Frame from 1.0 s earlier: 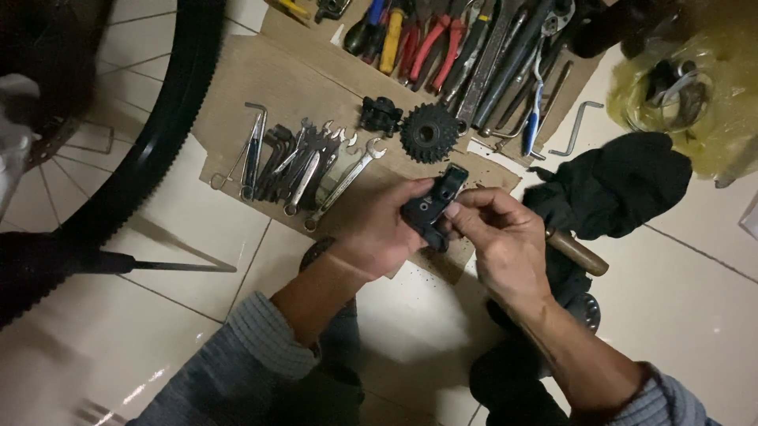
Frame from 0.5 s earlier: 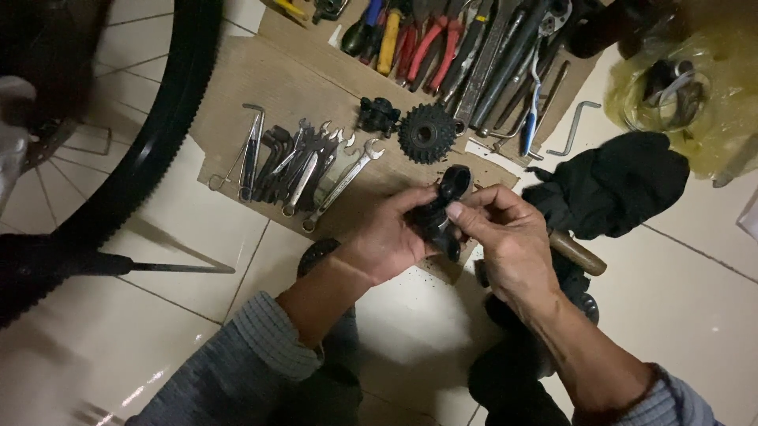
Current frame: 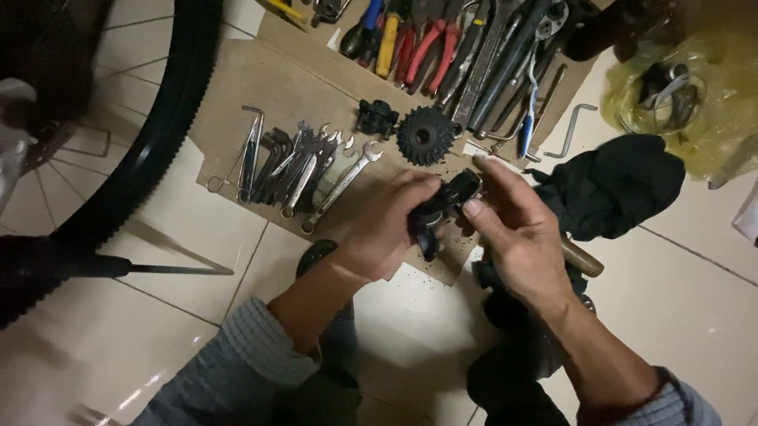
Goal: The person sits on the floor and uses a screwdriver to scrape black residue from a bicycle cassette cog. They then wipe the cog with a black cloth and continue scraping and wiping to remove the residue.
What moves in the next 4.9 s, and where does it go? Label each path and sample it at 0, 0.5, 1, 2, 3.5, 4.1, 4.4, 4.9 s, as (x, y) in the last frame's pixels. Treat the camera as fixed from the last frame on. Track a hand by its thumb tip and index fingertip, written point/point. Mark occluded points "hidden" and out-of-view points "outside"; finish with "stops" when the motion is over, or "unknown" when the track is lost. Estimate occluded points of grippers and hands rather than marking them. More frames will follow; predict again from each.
black and silver bicycle component: (442, 209) (450, 198) (455, 210) (465, 224) (445, 257) (424, 253) (423, 255) (414, 255)
black cloth: (611, 187) (611, 187) (611, 187) (611, 187) (611, 187) (630, 187) stops
left hand: (442, 182)/(450, 183) (458, 217)/(449, 169) (447, 220)/(456, 159) (466, 258)/(474, 176) (473, 237)/(470, 221) (432, 237)/(444, 215) (431, 237)/(443, 217) (422, 235)/(438, 220)
right hand: (470, 206)/(479, 162) (493, 203)/(491, 167) (483, 210)/(487, 167) (473, 225)/(483, 186) (467, 239)/(465, 207) (570, 156)/(571, 158) (563, 152)/(575, 159) (559, 150)/(567, 151)

